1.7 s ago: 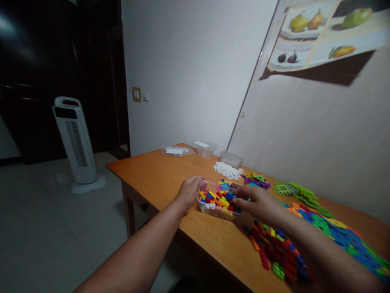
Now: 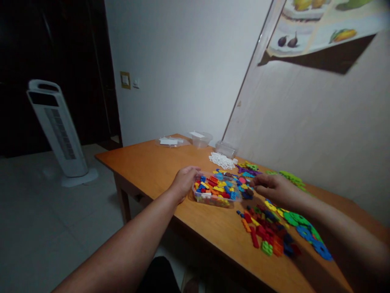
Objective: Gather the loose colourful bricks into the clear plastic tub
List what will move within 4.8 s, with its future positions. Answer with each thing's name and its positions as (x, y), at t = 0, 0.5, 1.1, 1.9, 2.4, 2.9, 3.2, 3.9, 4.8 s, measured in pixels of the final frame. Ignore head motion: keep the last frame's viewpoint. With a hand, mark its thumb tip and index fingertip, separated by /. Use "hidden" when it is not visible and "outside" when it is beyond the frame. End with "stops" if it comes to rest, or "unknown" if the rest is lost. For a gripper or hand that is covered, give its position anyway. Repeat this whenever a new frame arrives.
clear plastic tub of bricks: (213, 191) (213, 191) (213, 191) (213, 190) (214, 190) (214, 190) (214, 191) (207, 190) (198, 189)
small lime green brick: hidden (256, 210) hidden hidden (255, 206) (241, 187) (228, 187) hidden hidden
small red brick: hidden hidden (237, 181) (221, 183) (221, 183) (221, 183) (221, 183) hidden hidden
right hand: (255, 190)/(252, 192) (267, 213)/(256, 208) (241, 185)/(240, 185) (259, 214)/(259, 212) (258, 210)/(257, 210) (245, 189)/(244, 191) (237, 185)/(232, 185) (224, 191)/(217, 189) (202, 193)/(196, 186)

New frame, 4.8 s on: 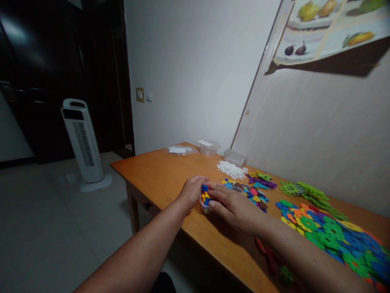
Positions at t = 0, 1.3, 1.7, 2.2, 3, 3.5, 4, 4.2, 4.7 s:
clear plastic tub of bricks: (207, 200) (222, 201) stops
small blue brick: hidden (284, 229) (270, 213) hidden hidden hidden hidden hidden hidden
right hand: (211, 205)/(205, 197) (293, 239)/(280, 229) (273, 219)/(274, 220) (271, 218)/(271, 218) (258, 194)/(260, 200) (281, 240)/(273, 235) (264, 216)/(265, 216) (250, 195)/(245, 189) (278, 231)/(276, 230)

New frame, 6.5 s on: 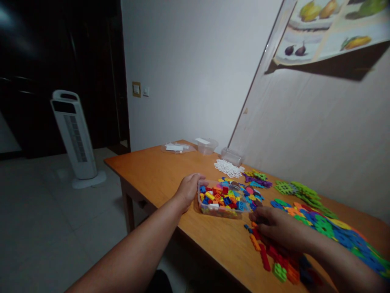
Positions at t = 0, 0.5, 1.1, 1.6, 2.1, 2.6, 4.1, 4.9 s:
small orange brick: hidden hidden hidden hidden (255, 218) (239, 193) hidden hidden
right hand: (262, 230)/(257, 227) (260, 223)/(261, 225) (261, 217)/(263, 218) (262, 222)/(266, 222) (261, 227)/(263, 229) (243, 195)/(243, 197) (304, 244)/(305, 250) (294, 256)/(292, 255)

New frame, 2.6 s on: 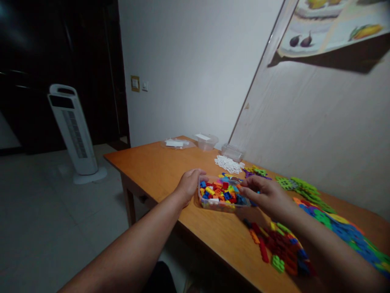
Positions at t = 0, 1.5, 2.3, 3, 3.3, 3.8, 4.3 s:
large orange brick: (291, 263) (291, 263) (291, 263) (283, 256) (280, 249) (280, 244) (318, 249)
right hand: (243, 190)/(243, 192) (303, 237)/(303, 244) (292, 249)/(290, 248) (289, 272)/(290, 278) (282, 264)/(289, 272) (278, 255)/(291, 273) (322, 269)/(324, 280)

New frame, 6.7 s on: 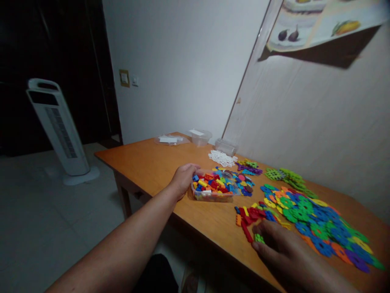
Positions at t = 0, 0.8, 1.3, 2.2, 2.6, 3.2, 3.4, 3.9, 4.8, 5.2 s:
lime green square brick: (259, 238) (222, 181) (222, 181) (222, 181) (222, 181) (222, 181) hidden hidden hidden hidden
long red brick: (247, 234) (247, 234) (247, 234) (247, 234) (245, 229) (230, 188) (216, 187) (212, 189) hidden hidden
right hand: (255, 243)/(257, 247) (234, 183)/(231, 174) (249, 217)/(251, 224) (241, 185)/(238, 180) (248, 231)/(255, 239) (234, 191)/(238, 197) (222, 184)/(225, 189) (214, 176)/(216, 179) (238, 187)/(234, 182) (239, 185)/(237, 178)

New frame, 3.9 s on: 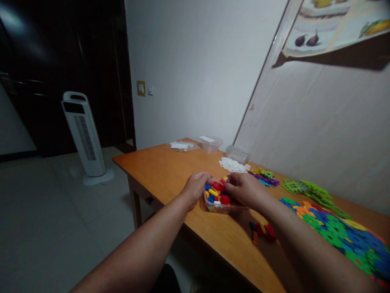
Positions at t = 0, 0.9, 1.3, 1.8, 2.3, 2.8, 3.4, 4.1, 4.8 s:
clear plastic tub of bricks: (222, 198) (229, 199) (229, 197) (230, 197) (228, 198) stops
right hand: (227, 186)/(230, 189) (253, 199)/(248, 193) (255, 197)/(252, 188) (253, 198)/(249, 187) (252, 197)/(247, 188) (251, 197)/(249, 188) (299, 219)/(304, 226) (295, 235)/(300, 247) unknown

